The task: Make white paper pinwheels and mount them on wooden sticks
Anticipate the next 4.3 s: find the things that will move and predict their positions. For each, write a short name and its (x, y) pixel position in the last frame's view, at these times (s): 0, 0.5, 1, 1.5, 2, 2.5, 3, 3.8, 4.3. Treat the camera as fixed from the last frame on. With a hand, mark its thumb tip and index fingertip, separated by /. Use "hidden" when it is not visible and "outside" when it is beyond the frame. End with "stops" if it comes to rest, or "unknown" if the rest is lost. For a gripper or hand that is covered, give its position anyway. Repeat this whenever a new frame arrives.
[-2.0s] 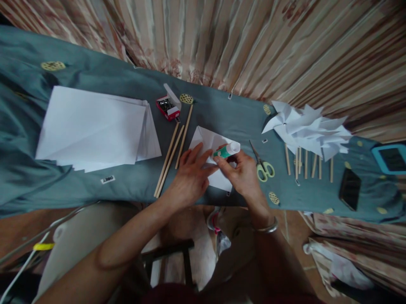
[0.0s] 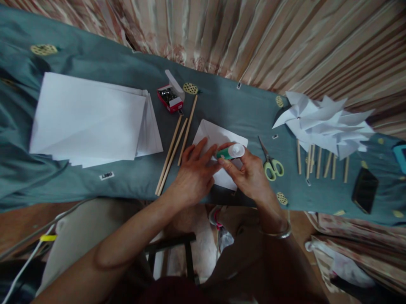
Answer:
green and white glue stick: (229, 153) (232, 153) (235, 151) (233, 149) (231, 150) (229, 151) (248, 150) (261, 152) (239, 150)
left hand: (208, 175)/(223, 166) (208, 175)/(223, 165) (208, 176)/(223, 166) (208, 175)/(224, 165) (208, 176)/(224, 166) (208, 176)/(224, 166) (209, 175)/(223, 168) (206, 167)/(220, 156) (211, 174)/(225, 166)
right hand: (220, 159)/(219, 153) (222, 161)/(221, 153) (224, 158)/(224, 152) (222, 157)/(223, 150) (220, 156)/(221, 150) (220, 158)/(219, 152) (235, 155)/(234, 150) (253, 153)/(248, 150) (227, 156)/(228, 153)

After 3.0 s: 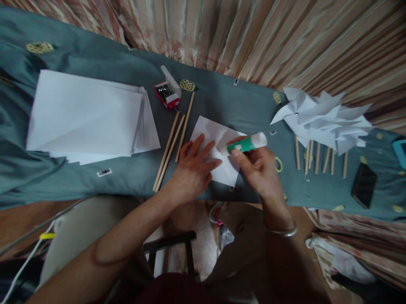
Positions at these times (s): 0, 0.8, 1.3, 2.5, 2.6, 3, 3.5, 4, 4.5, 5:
green and white glue stick: (245, 144) (256, 145) (236, 145) (239, 151) (242, 154) (240, 163) (232, 161) (222, 168) (210, 168) (188, 165)
white glue stick cap: hidden hidden hidden (195, 156) (195, 151) (199, 160) (193, 160) (194, 169) (184, 173) (164, 174)
left hand: (207, 172)/(221, 164) (203, 163)/(217, 152) (209, 170)/(223, 162) (200, 157)/(202, 136) (203, 159)/(198, 135) (204, 170)/(206, 151) (201, 170)/(205, 153) (202, 180)/(204, 162) (193, 183)/(196, 166) (180, 177)/(182, 163)
right hand: (232, 150)/(231, 145) (250, 147)/(245, 145) (224, 151)/(225, 150) (249, 154)/(249, 148) (251, 157)/(251, 152) (248, 174)/(245, 156) (236, 177)/(240, 159) (227, 182)/(227, 166) (209, 177)/(210, 170) (182, 170)/(189, 165)

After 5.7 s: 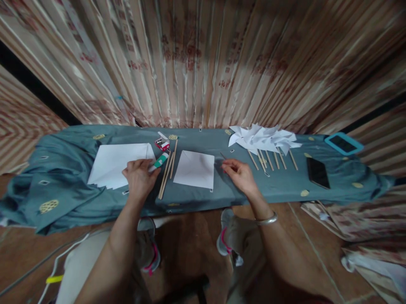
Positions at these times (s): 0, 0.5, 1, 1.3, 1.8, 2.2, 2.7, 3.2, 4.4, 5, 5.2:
white paper square with diagonal cuts: (195, 169) (195, 169) (196, 164) (194, 161) (193, 161) (193, 160) (193, 161) (193, 161) (195, 164) stops
left hand: (158, 167)/(152, 160) (196, 189)/(200, 182) (197, 183)/(198, 182) (195, 183)/(197, 182) (196, 184)/(200, 178) stops
right hand: (222, 166)/(220, 165) (212, 179)/(203, 173) (213, 177)/(203, 171) (205, 177)/(203, 176) (202, 175)/(201, 175) (203, 173)/(200, 174) (203, 173)/(198, 173) (203, 173)/(192, 170) (214, 159)/(213, 154) (212, 158)/(214, 154) (210, 160)/(214, 160)

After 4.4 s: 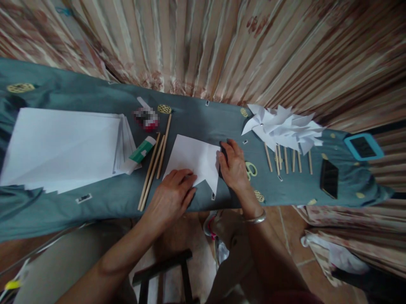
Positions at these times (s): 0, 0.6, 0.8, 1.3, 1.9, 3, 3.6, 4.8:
right hand: (221, 153)/(219, 144) (219, 151)/(221, 145) (215, 154)/(220, 153) (214, 156)/(220, 154) (205, 168)/(198, 163) (203, 172)/(196, 166) (201, 177)/(193, 167) (225, 162)/(214, 152)

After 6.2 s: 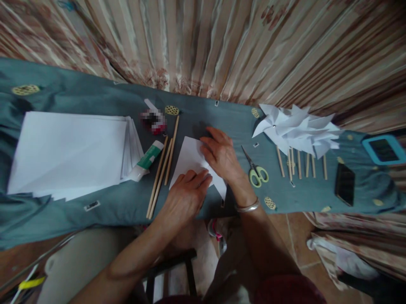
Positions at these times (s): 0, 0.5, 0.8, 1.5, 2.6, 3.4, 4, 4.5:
right hand: (203, 147)/(199, 142) (210, 148)/(202, 149) (213, 153)/(204, 154) (213, 155)/(205, 157) (212, 158)/(203, 158) (213, 153)/(206, 151) (209, 157)/(205, 153) (209, 155)/(202, 151)

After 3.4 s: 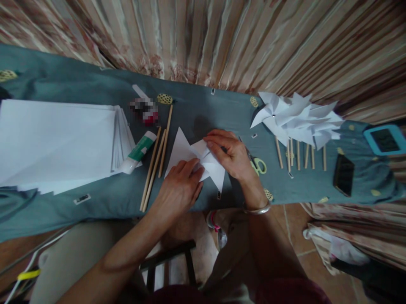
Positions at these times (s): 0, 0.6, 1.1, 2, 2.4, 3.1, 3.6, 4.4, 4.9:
right hand: (208, 144)/(201, 142) (204, 149)/(200, 145) (204, 146)/(197, 142) (203, 146)/(198, 138) (210, 147)/(198, 141) (206, 153)/(199, 152) (204, 154)/(197, 155) (203, 161)/(194, 157) (208, 160)/(195, 151)

